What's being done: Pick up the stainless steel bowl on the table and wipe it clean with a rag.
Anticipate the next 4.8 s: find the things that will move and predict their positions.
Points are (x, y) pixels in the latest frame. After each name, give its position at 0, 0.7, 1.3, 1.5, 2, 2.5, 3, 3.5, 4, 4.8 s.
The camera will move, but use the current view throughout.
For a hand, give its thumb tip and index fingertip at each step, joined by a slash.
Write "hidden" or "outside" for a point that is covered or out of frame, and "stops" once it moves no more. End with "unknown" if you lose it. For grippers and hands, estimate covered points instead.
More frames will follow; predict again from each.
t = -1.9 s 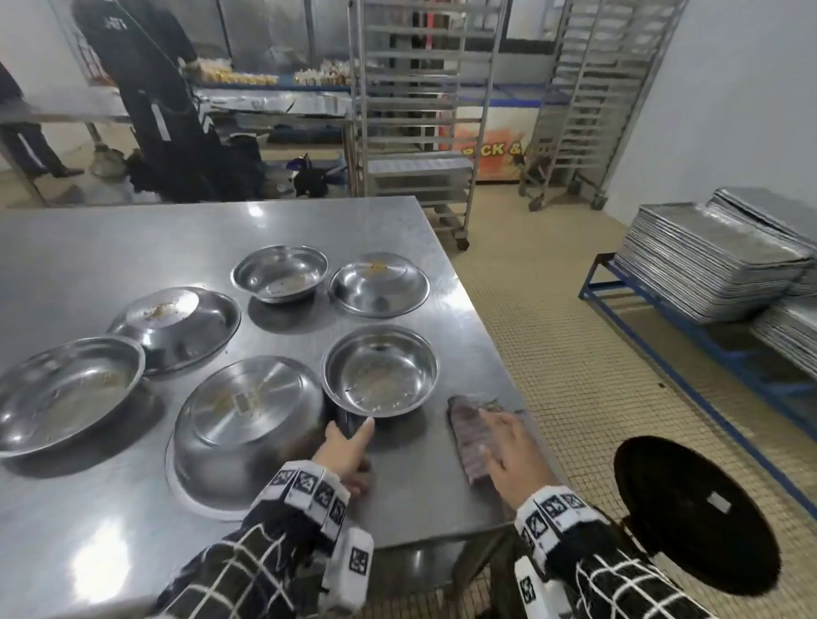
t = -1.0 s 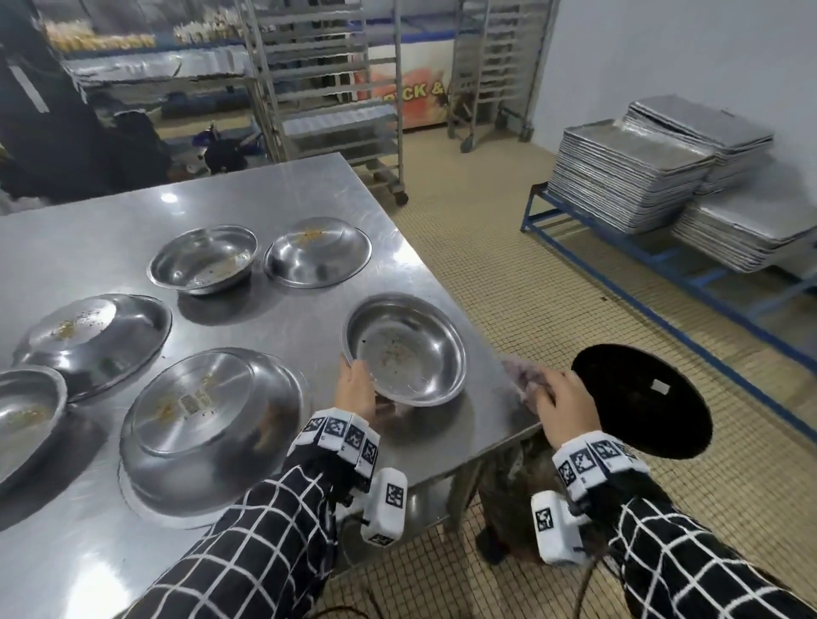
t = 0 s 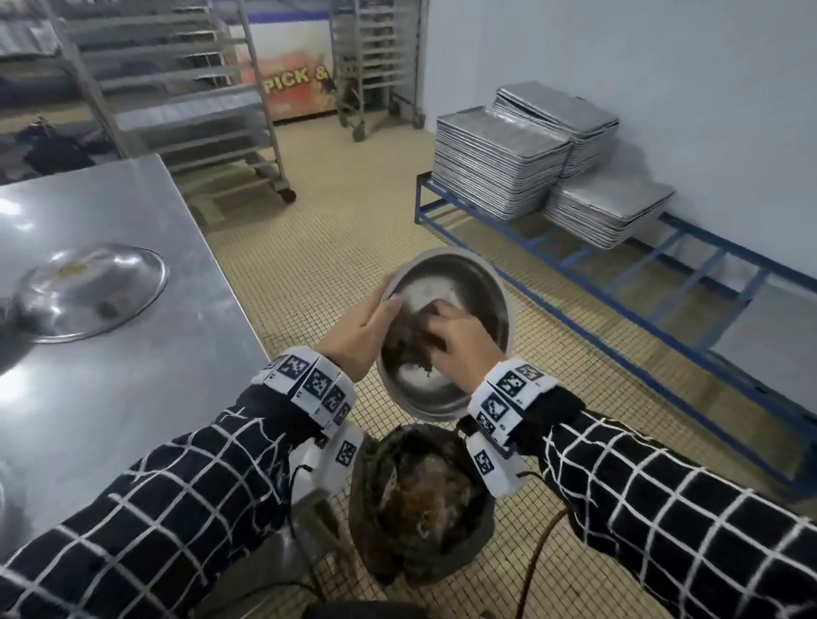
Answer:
stainless steel bowl: (444, 332) (438, 264) (435, 264) (439, 269) (415, 258) (423, 254) (390, 247) (400, 239) (400, 250) (413, 239)
grey-purple rag: (415, 340) (451, 271) (456, 258) (440, 243) (411, 314) (412, 236) (412, 292) (386, 275) (435, 251) (482, 266)
left hand: (397, 288)/(413, 265) (398, 242)/(416, 205) (393, 246)/(414, 207) (403, 235)/(418, 210) (381, 227)/(389, 201) (385, 221)/(392, 203) (357, 214)/(359, 196) (362, 198)/(371, 181) (357, 203)/(368, 190) (367, 254)/(349, 211)
right hand: (422, 345)/(405, 324) (454, 282)/(443, 272) (463, 261)/(467, 246) (452, 248)/(454, 236) (415, 314)/(412, 310) (408, 239)/(413, 229) (424, 297)/(420, 293) (384, 305)/(380, 281) (418, 285)/(429, 253) (469, 258)/(465, 269)

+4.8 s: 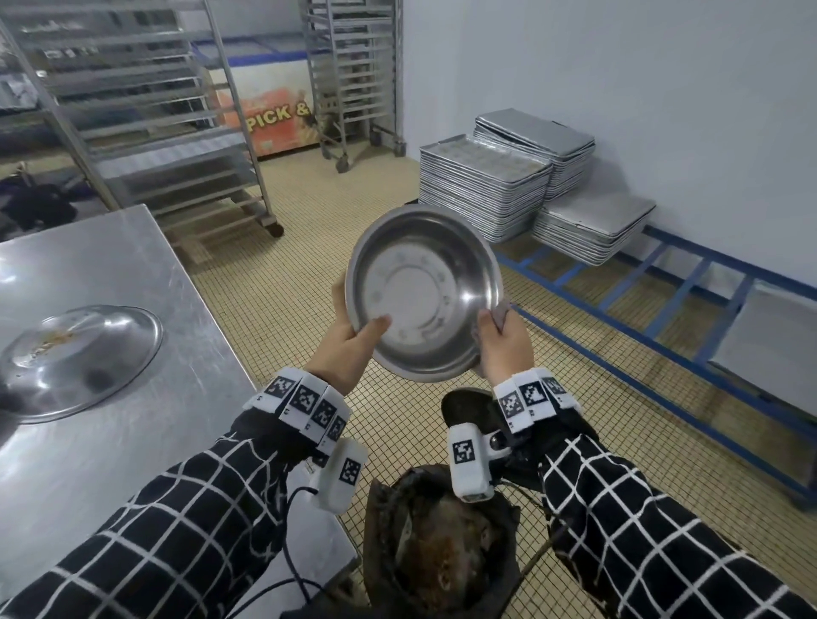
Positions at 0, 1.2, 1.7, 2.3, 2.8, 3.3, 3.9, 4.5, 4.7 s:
stainless steel bowl: (424, 292) (400, 322) (412, 355) (392, 294) (387, 300) (381, 313) (394, 364) (357, 320) (370, 326)
grey-purple rag: (498, 316) (423, 330) (472, 298) (473, 316) (361, 343) (395, 344) (444, 298) (441, 328) (348, 370)
left hand: (380, 315)/(357, 271) (356, 283)/(360, 259) (371, 305)/(378, 298) (357, 317)/(342, 284) (341, 267)/(346, 250) (340, 268)/(357, 257) (356, 315)/(362, 325) (321, 323)/(312, 278) (323, 301)/(330, 280)
right hand: (483, 309)/(479, 319) (412, 366)/(415, 329) (455, 302)/(464, 300) (467, 309)/(455, 324) (363, 376)/(354, 348) (389, 375)/(383, 344) (439, 311)/(435, 308) (441, 329)/(437, 340) (359, 390)/(356, 373)

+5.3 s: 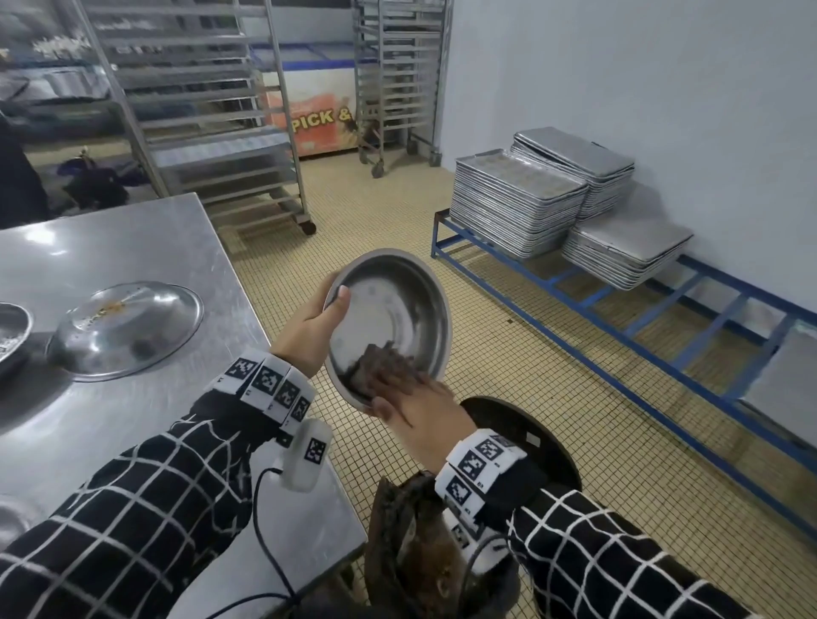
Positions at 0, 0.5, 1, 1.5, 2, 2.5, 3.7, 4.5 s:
stainless steel bowl: (387, 331) (407, 360) (414, 324) (444, 312) (447, 291) (457, 263) (412, 244) (392, 256)
grey-purple rag: (380, 369) (437, 299) (478, 332) (506, 298) (520, 296) (522, 299) (471, 298) (461, 336)
left hand: (346, 284)/(339, 266) (360, 306)/(377, 329) (358, 287)/(379, 287) (385, 268)/(415, 290) (397, 253)/(412, 265) (416, 267)/(405, 260) (377, 273)/(355, 261) (343, 261)/(344, 232)
right hand: (374, 399)/(366, 374) (443, 323)/(441, 293) (481, 315)/(475, 323) (511, 280)/(504, 288) (521, 273)/(515, 282) (532, 277)/(528, 280) (481, 279)/(485, 279) (467, 313)/(455, 324)

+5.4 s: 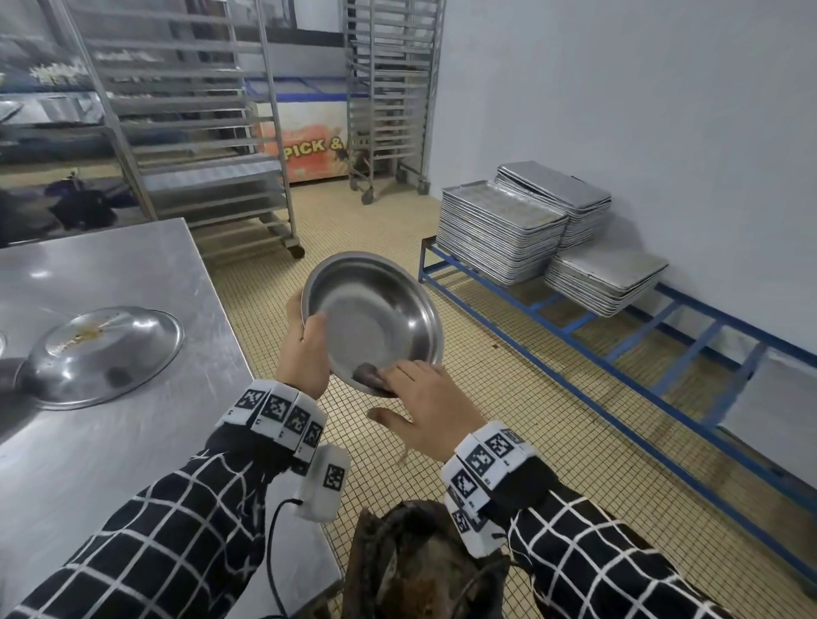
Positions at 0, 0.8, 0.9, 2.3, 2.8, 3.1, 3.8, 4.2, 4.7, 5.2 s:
stainless steel bowl: (371, 323) (405, 382) (409, 365) (393, 332) (392, 368) (390, 367) (420, 398) (406, 382) (416, 358) (428, 357)
grey-purple rag: (374, 378) (455, 327) (465, 321) (452, 330) (424, 311) (426, 323) (488, 360) (455, 316) (483, 321) (502, 322)
left hand: (324, 313)/(321, 284) (364, 326)/(371, 348) (362, 316)/(372, 335) (336, 299)/(353, 311) (366, 320)/(372, 339) (377, 323)/(377, 347) (369, 353)/(383, 353) (376, 328)/(385, 354) (381, 300)/(390, 329) (395, 300)/(400, 331)
right hand: (374, 402)/(378, 385) (457, 337)/(453, 324) (460, 341)/(463, 317) (437, 367)/(451, 323) (428, 330)/(430, 310) (421, 355)/(423, 322) (482, 352)/(470, 352) (452, 333)/(459, 325) (475, 345)/(480, 311) (503, 338)/(502, 311)

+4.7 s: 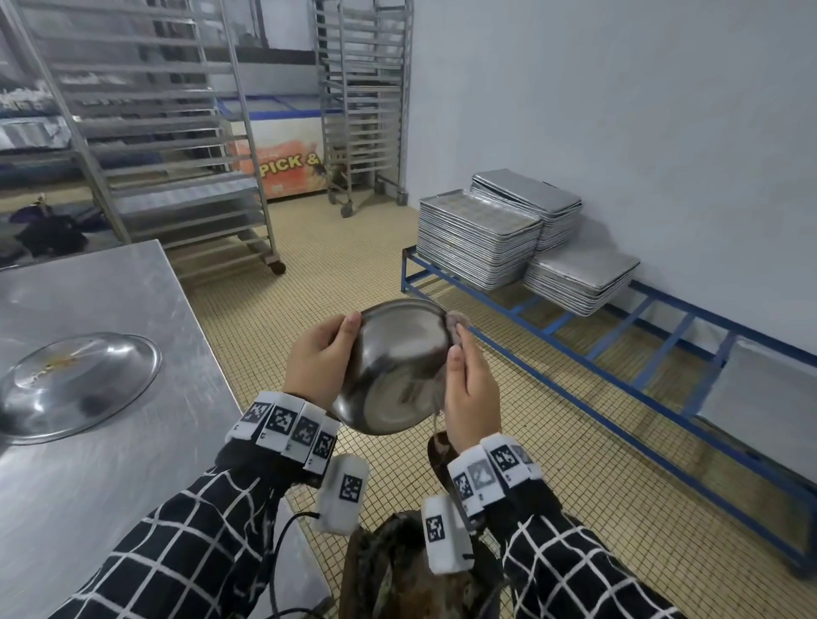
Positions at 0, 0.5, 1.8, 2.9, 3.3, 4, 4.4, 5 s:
stainless steel bowl: (393, 366) (405, 365) (362, 370) (405, 373) (396, 386) (395, 369) (409, 357) (390, 355)
grey-purple rag: (456, 327) (474, 327) (392, 303) (471, 324) (430, 315) (444, 323) (475, 320) (459, 397)
left hand: (355, 312)/(366, 340) (369, 311)/(375, 341) (331, 300)/(342, 329) (335, 332)/(346, 333) (366, 325)/(372, 351) (368, 317)/(372, 349) (360, 313)/(373, 337) (344, 350)/(344, 331)
right hand: (449, 350)/(453, 317) (476, 342)/(474, 316) (400, 330)/(400, 305) (464, 320)/(460, 320) (427, 326)/(427, 303) (436, 358)/(438, 321) (472, 340)/(474, 318) (446, 379)/(436, 377)

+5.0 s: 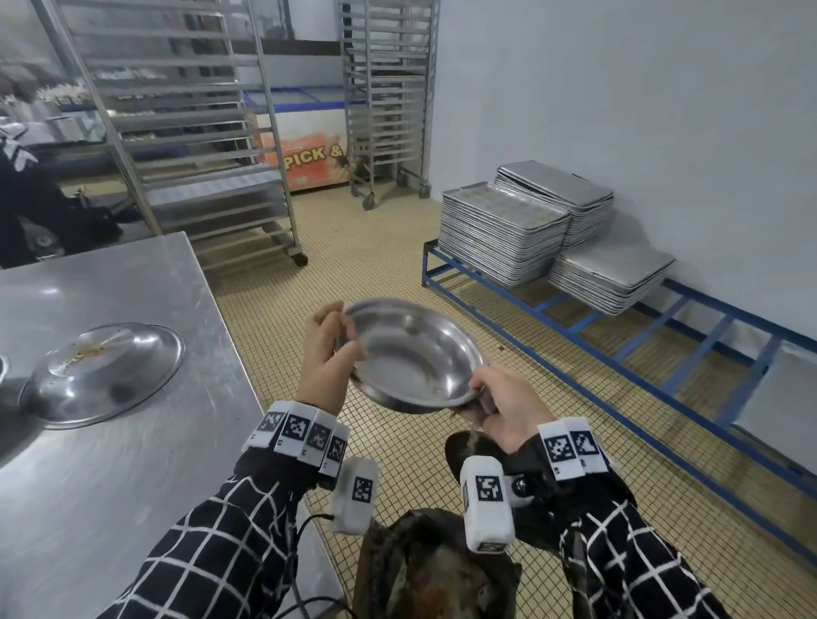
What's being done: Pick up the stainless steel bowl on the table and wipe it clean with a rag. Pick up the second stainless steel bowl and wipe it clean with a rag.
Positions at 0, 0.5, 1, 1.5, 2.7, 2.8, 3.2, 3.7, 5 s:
stainless steel bowl: (408, 355) (274, 423) (155, 502) (143, 502) (135, 506) stops
grey-purple rag: (480, 403) hidden hidden hidden hidden hidden hidden (46, 300) (543, 416)
stainless steel bowl: outside outside outside outside outside outside outside outside (458, 376)
left hand: (361, 351)/(361, 332) (210, 472)/(189, 433) (78, 579)/(42, 544) (64, 563)/(23, 541) outside outside outside outside (412, 354)/(413, 336)
right hand: (466, 383)/(456, 380) (336, 419)/(329, 381) (218, 486)/(219, 430) (195, 470)/(204, 451) unknown

